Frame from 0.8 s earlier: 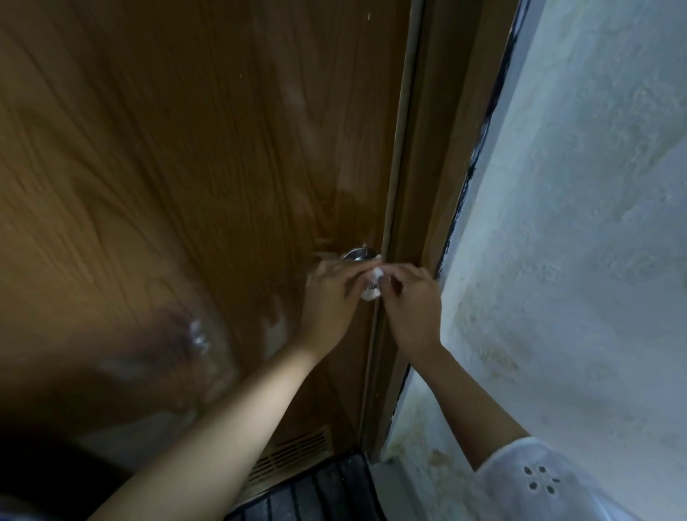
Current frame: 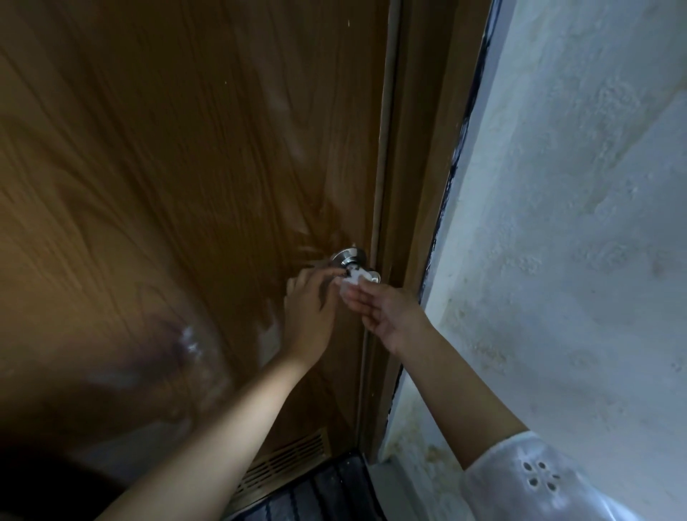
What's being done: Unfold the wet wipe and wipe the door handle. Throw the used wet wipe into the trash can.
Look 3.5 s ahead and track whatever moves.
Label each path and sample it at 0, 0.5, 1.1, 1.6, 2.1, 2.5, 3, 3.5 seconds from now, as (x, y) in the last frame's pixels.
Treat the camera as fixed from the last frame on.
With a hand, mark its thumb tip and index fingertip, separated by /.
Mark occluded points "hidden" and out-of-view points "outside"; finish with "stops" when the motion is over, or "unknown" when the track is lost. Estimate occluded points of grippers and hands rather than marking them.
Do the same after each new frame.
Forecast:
small white wet wipe: (357, 276) (367, 288) (368, 271) (369, 299) (362, 439) outside hidden hidden
left hand: (334, 280)/(344, 269) (350, 284)/(353, 273) (363, 276)/(377, 273) (364, 298)/(370, 295) (358, 434)/(353, 410) outside outside outside
right hand: (357, 279)/(349, 284) (371, 283)/(365, 289) (363, 275)/(364, 285) (377, 289)/(369, 274) (372, 425)/(382, 410) outside outside outside

